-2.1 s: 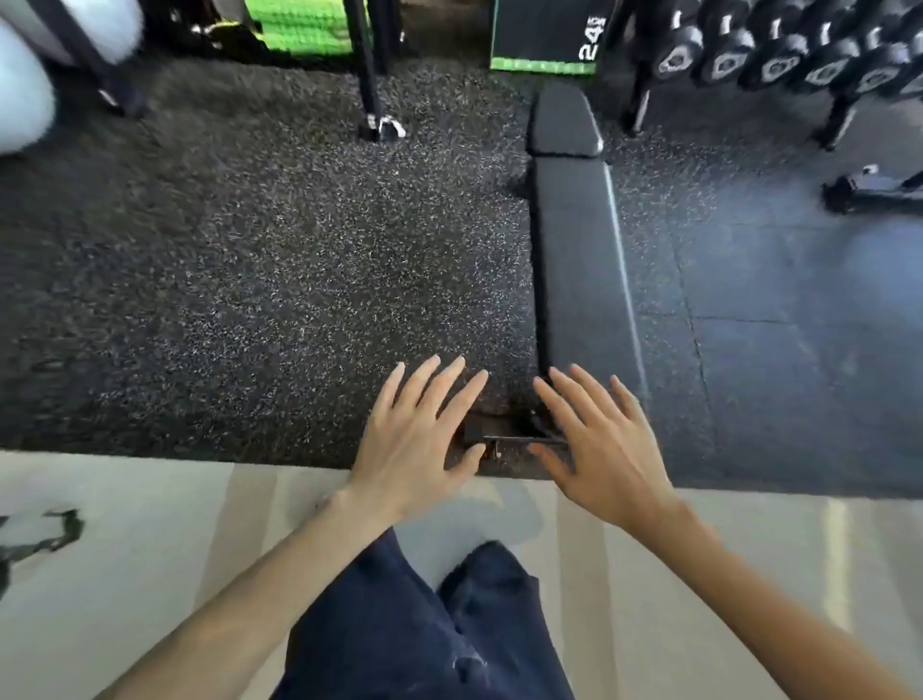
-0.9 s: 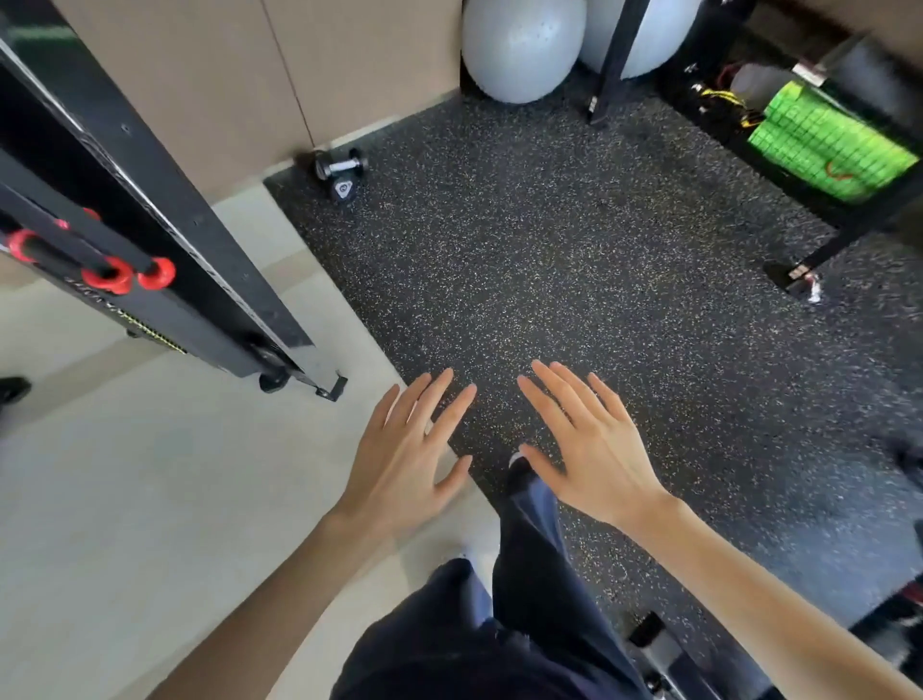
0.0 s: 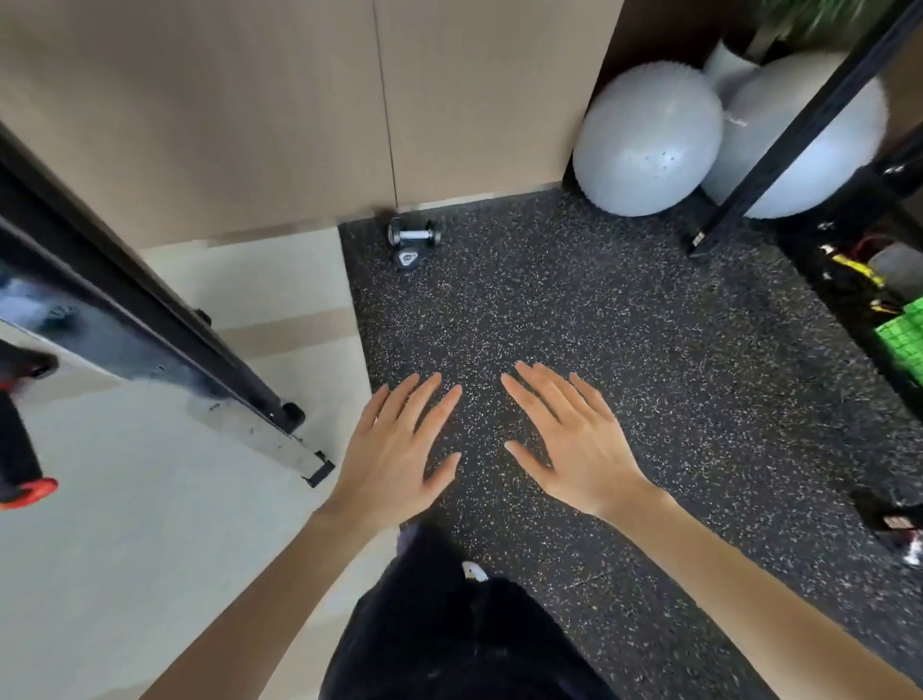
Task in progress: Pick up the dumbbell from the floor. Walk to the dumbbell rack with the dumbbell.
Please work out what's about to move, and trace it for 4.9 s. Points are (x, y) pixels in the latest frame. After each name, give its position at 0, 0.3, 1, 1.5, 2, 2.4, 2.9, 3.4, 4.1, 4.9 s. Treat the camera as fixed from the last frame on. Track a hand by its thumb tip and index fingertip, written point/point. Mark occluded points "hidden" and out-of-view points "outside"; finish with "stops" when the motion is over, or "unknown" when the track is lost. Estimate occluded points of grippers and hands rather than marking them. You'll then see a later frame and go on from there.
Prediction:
small black dumbbell with chrome handle: (414, 234) (414, 234) (414, 234) (414, 234) (414, 234) (414, 234) (414, 234) (415, 235) (442, 171) (558, 71)
left hand: (454, 450)/(449, 393) (441, 325)/(439, 289) (415, 183)/(416, 164) (427, 88)/(421, 71) (390, 74)/(386, 54) (376, 83)/(372, 69) (387, 208)/(381, 197) (388, 237)/(384, 231) (393, 169)/(391, 168) (510, 46)/(523, 42)
right hand: (509, 439)/(509, 376) (495, 337)/(498, 288) (461, 174)/(462, 154) (468, 65)/(459, 49) (430, 43)/(424, 42) (412, 64)/(406, 56) (412, 197)/(408, 191) (404, 238)/(407, 237) (426, 169)/(429, 177) (533, 53)/(546, 74)

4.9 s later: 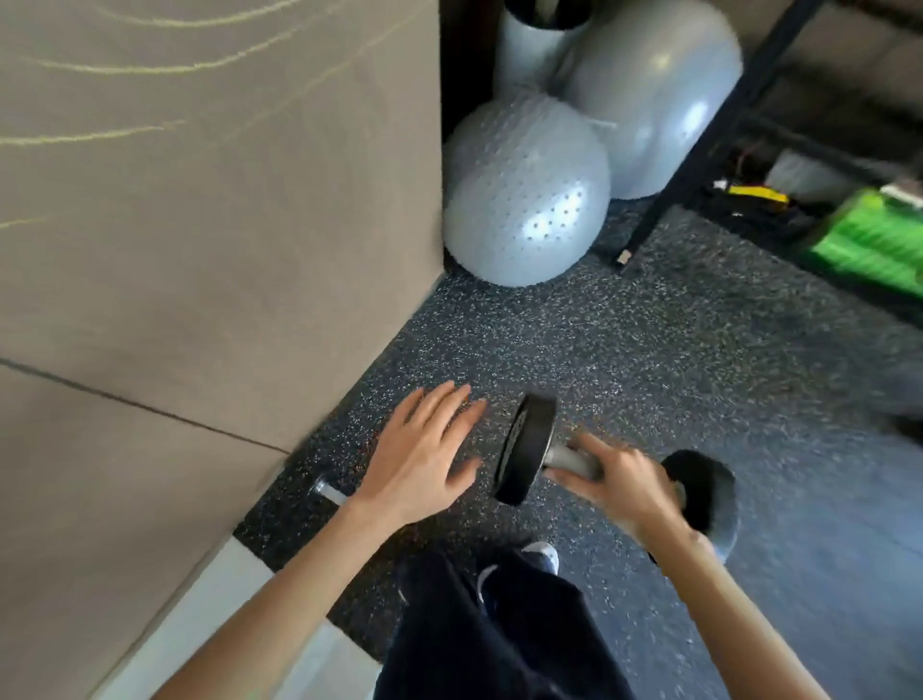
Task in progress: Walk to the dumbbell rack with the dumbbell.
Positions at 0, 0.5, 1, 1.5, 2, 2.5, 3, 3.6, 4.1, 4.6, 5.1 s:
small black dumbbell with chrome handle: (611, 475) outside outside outside outside outside hidden hidden hidden hidden hidden
left hand: (479, 458)/(475, 405) (774, 508)/(791, 464) outside outside outside outside outside unknown
right hand: (551, 476)/(564, 450) (857, 593)/(885, 586) outside outside outside outside outside unknown

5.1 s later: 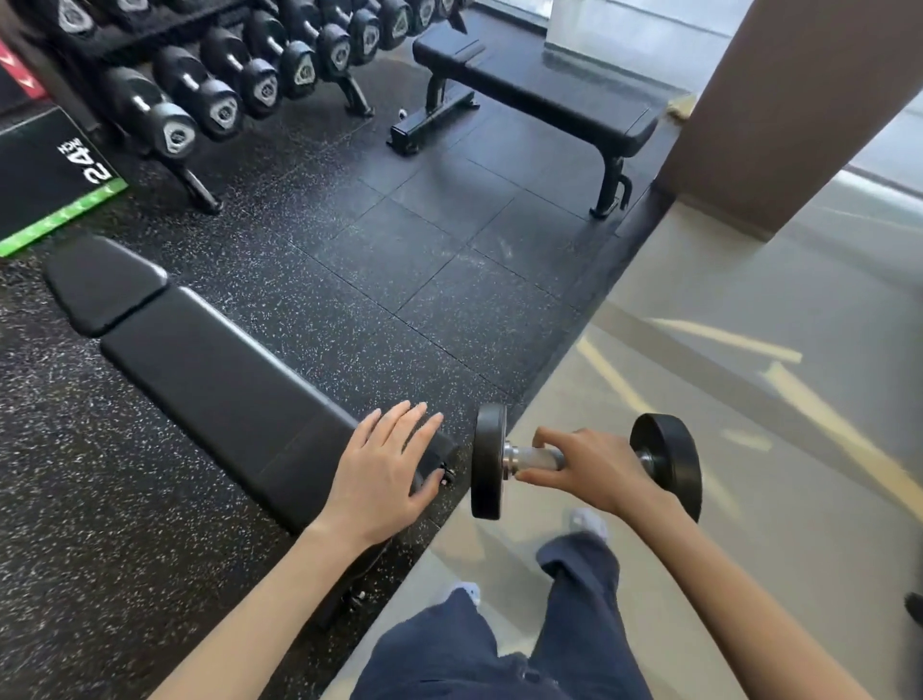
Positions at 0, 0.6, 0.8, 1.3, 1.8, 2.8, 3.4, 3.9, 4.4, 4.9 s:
small black dumbbell with chrome handle: (581, 463) (720, 266) (744, 230) (755, 153) (774, 83) (778, 3) outside outside outside outside
left hand: (437, 470)/(429, 424) (608, 286)/(583, 268) (648, 254)/(622, 240) (682, 154)/(659, 148) (708, 82)/(689, 78) (730, 5)/(711, 6) outside outside outside outside
right hand: (516, 475)/(537, 451) (673, 278)/(679, 268) (702, 242)/(708, 234) (721, 159)/(722, 158) (742, 87)/(745, 90) (760, 4)/(756, 15) outside outside outside outside

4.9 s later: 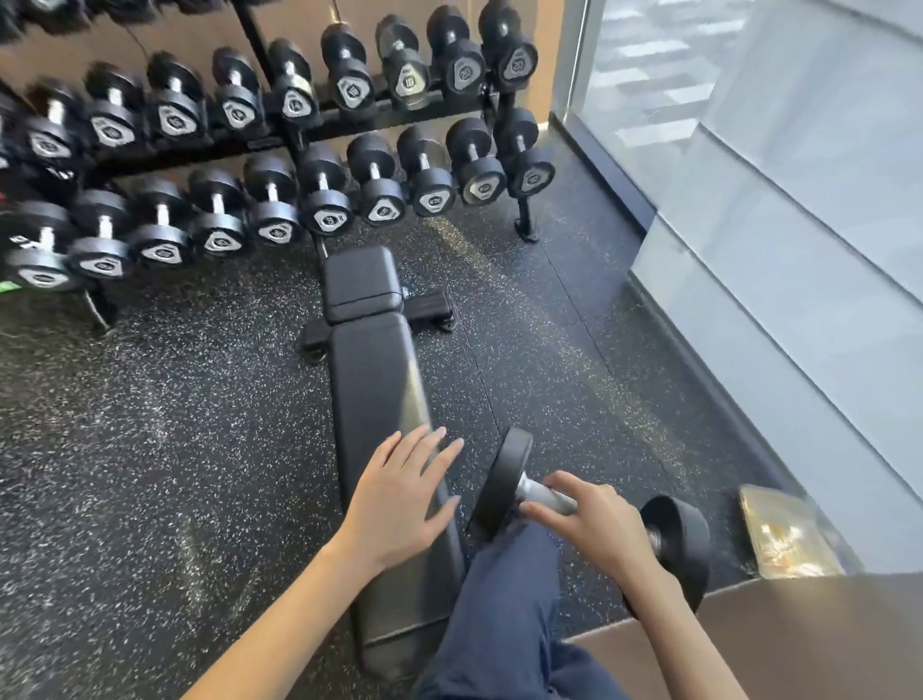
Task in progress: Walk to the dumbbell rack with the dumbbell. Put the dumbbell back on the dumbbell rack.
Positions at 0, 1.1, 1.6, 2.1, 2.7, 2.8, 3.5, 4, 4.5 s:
small black dumbbell with chrome handle: (588, 517) (593, 208) (654, 111) (637, 77) (608, 13) (607, 4) outside outside outside
left hand: (454, 497)/(453, 449) (508, 211)/(508, 199) (573, 119)/(564, 112) (566, 81)/(557, 78) (554, 20)/(544, 21) (554, 17)/(543, 19) outside outside outside
right hand: (520, 505)/(542, 489) (553, 218)/(570, 227) (615, 125)/(621, 135) (605, 94)/(612, 105) (582, 32)/(588, 38) (582, 22)/(587, 30) outside outside outside

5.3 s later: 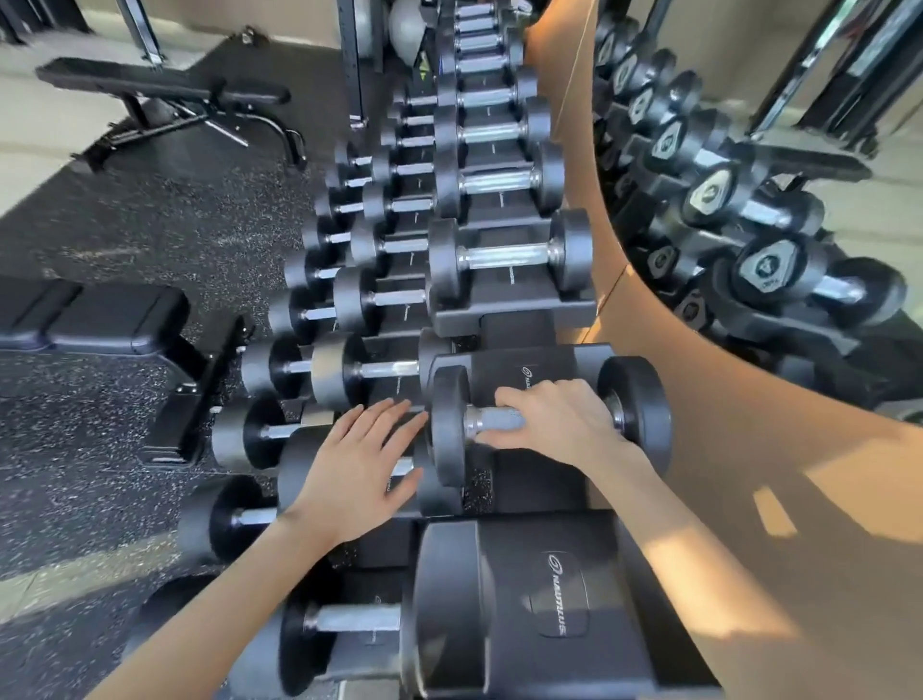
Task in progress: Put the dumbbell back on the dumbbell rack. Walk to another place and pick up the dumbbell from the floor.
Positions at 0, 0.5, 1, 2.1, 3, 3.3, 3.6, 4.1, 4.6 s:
small black dumbbell with chrome handle: (548, 419) (529, 374) (528, 370) (438, 422) hidden hidden hidden hidden hidden
left hand: (417, 468)/(410, 428) (405, 441)/(402, 407) (390, 449)/(389, 414) outside/(42, 672) outside outside outside outside outside
right hand: (480, 441)/(511, 411) (475, 380)/(504, 372) (475, 382)/(502, 370) outside/(169, 611) outside outside outside outside outside

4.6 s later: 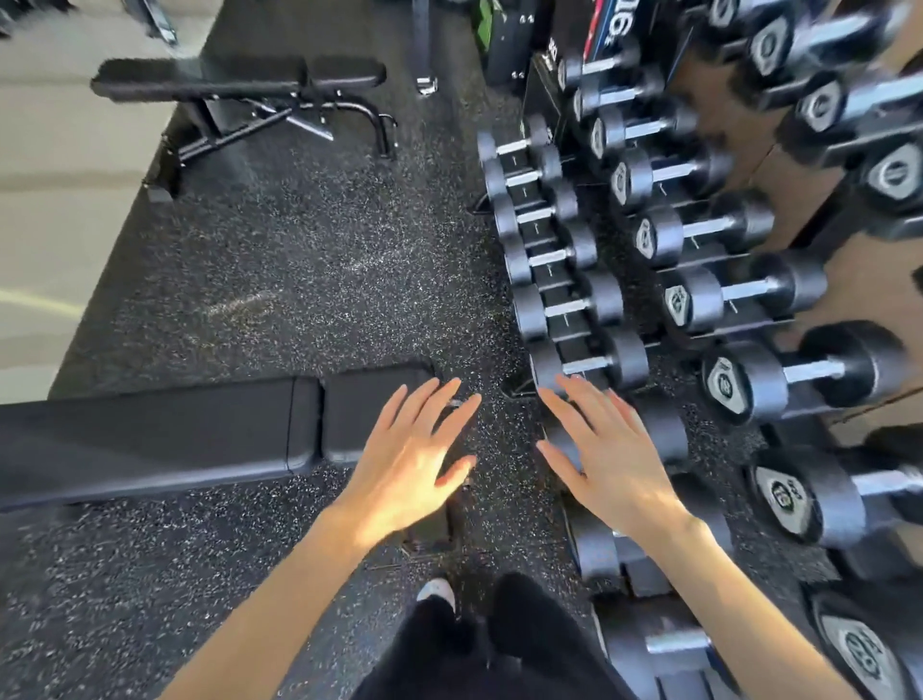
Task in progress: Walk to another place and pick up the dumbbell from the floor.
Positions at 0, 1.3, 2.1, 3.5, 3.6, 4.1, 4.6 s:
left hand: (468, 461)/(469, 399) (501, 197)/(493, 184) (461, 95)/(460, 81) outside (426, 0)/(424, 0) outside outside
right hand: (543, 439)/(547, 391) (547, 198)/(545, 169) (497, 87)/(494, 70) outside (450, 0)/outside outside outside

